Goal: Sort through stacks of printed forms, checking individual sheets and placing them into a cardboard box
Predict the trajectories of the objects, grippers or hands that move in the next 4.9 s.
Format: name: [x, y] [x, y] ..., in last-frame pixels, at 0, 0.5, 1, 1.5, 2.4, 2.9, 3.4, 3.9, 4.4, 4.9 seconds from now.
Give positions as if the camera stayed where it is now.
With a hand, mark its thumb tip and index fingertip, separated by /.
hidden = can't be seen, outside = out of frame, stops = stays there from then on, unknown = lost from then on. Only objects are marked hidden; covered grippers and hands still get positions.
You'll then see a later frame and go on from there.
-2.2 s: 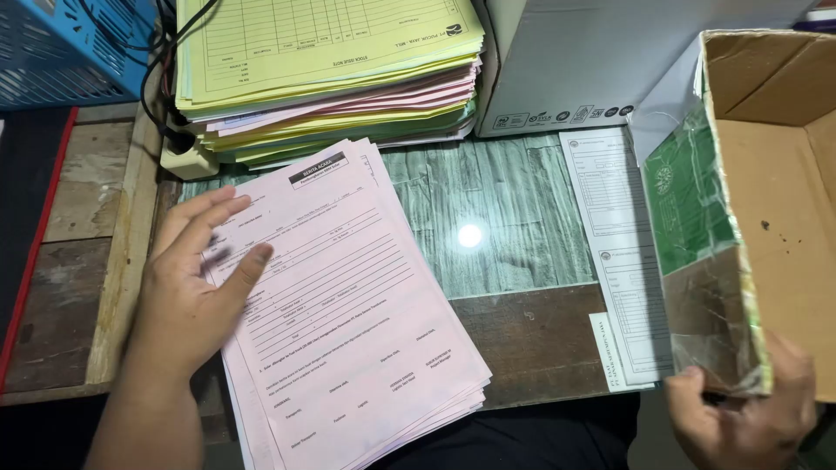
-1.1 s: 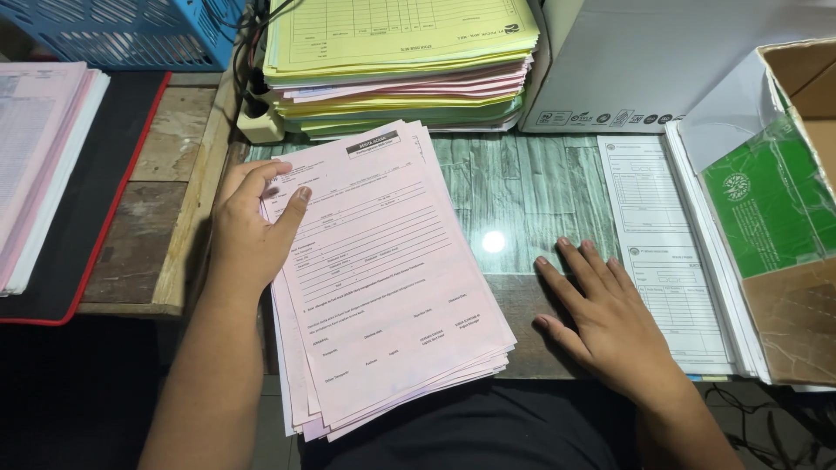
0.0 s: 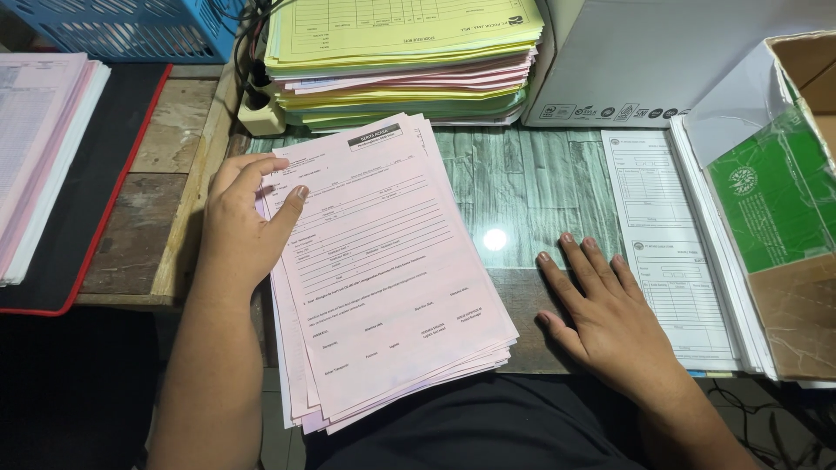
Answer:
bunch of pink forms with black title label: [380, 268] [382, 269] [383, 269] [379, 268] [322, 257] [323, 260] [315, 256] [311, 252] [348, 260] [382, 179]
left hand: [301, 189]/[290, 165] [309, 206]/[290, 170] [296, 268]/[245, 242] [315, 309]/[285, 284] [277, 301]/[255, 274] [272, 295]/[237, 281] [257, 286]/[226, 283] [211, 289]/[211, 276] [255, 282]/[248, 237] [277, 234]/[274, 202]
right hand: [541, 317]/[541, 256] [541, 318]/[541, 257] [542, 316]/[531, 263] [489, 336]/[485, 279] [431, 358]/[412, 265] [455, 308]/[428, 258] [421, 307]/[385, 266] [418, 305]/[392, 270] [441, 294]/[426, 244] [486, 238]/[468, 169]

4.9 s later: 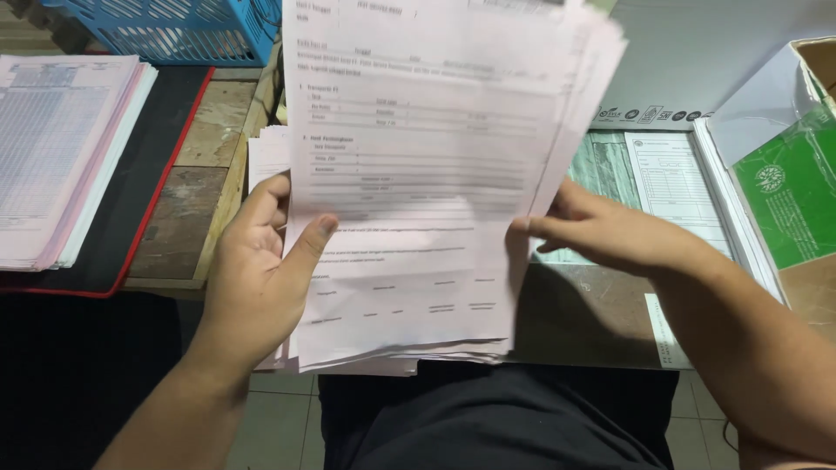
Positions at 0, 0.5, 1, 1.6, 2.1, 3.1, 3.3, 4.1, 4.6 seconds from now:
bunch of pink forms with black title label: [425, 170] [607, 103] [661, 113] [641, 119] [654, 152] [672, 267] [668, 265] [703, 223] [658, 221]
stack of pale pink forms with boxed fields: [270, 170] [270, 170] [270, 170] [270, 170] [270, 170] [332, 245] [325, 244] [315, 244] [315, 244]
left hand: [332, 215]/[328, 186] [486, 158]/[474, 111] [585, 49]/[558, 31] [511, 208]/[492, 158] [526, 306]/[485, 222] [455, 334]/[441, 298] [423, 326]/[414, 319] [489, 276]/[487, 255] [475, 276]/[467, 272]
right hand: [523, 227]/[503, 164] [748, 136]/[797, 59] outside/[817, 189] [718, 172]/[739, 119] [739, 216]/[793, 168] [810, 264]/outside [814, 256]/[831, 278] [771, 263]/[813, 224] [756, 275]/[789, 239]

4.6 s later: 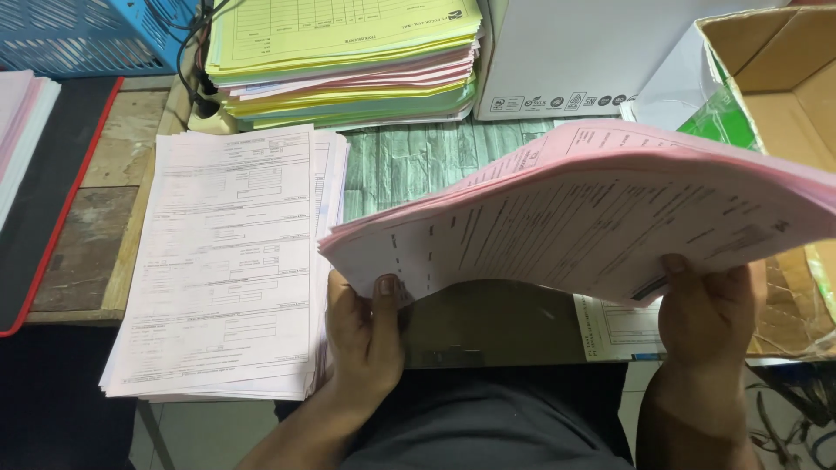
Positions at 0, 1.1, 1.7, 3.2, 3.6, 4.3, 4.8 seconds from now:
bunch of pink forms with black title label: [568, 215] [472, 238] [535, 218] [554, 209] [532, 202] [505, 221] [490, 214]
left hand: [382, 285]/[377, 281] [373, 274]/[373, 273] [376, 275]/[360, 264] [404, 281]/[400, 291] [406, 262]/[374, 234] [403, 249]/[382, 208] [422, 254]/[423, 252]
right hand: [674, 261]/[702, 224] [610, 286]/[597, 258] [626, 273]/[606, 264] [675, 264]/[720, 219] [652, 252]/[683, 221] [616, 243]/[608, 211] [607, 250]/[607, 212]

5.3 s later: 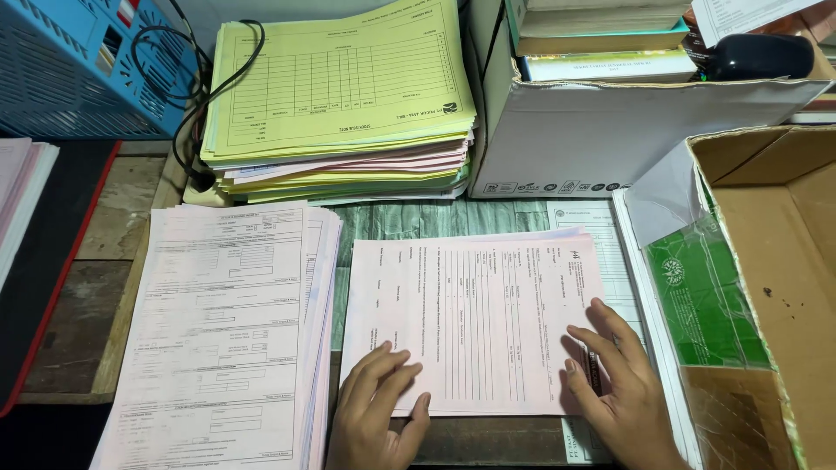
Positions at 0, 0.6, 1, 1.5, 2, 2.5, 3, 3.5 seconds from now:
left hand: [425, 396]/[422, 372] [432, 386]/[411, 353] [434, 387]/[411, 356] [434, 387]/[415, 363] [443, 389]/[403, 343] [438, 388]/[409, 355] [433, 384]/[410, 343] [437, 394]/[410, 342]
right hand: [573, 368]/[569, 333] [571, 355]/[568, 321] [559, 351]/[558, 319] [563, 354]/[560, 324] [566, 364]/[563, 334] [561, 366]/[559, 334] [563, 363]/[559, 336] [559, 353]/[559, 329]

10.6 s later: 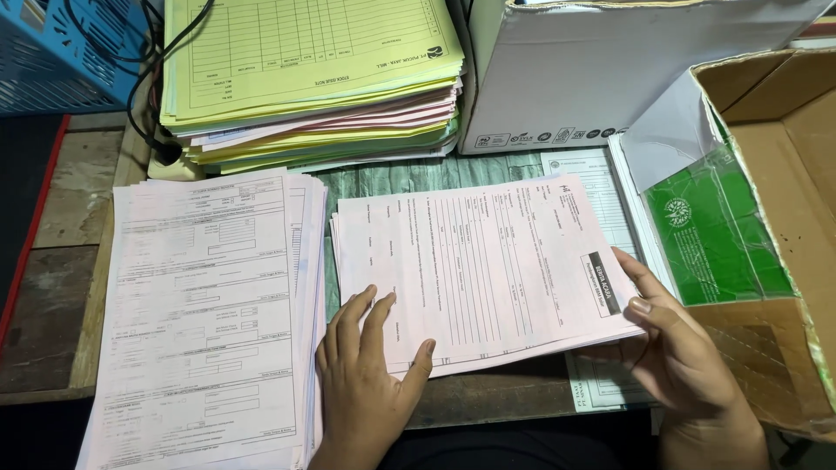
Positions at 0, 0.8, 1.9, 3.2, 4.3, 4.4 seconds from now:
bunch of pink forms with black title label: [481, 277] [476, 271] [520, 285] [516, 349] [495, 326] [493, 326]
left hand: [428, 344]/[391, 298] [403, 343]/[350, 290] [400, 334]/[307, 284] [363, 375]/[353, 327] [385, 341]/[374, 310] [381, 344]/[385, 314]
right hand: [632, 306]/[608, 252] [599, 303]/[592, 281] [644, 322]/[650, 278] [670, 368]/[668, 329] [588, 313]/[587, 279] [596, 314]/[587, 290]

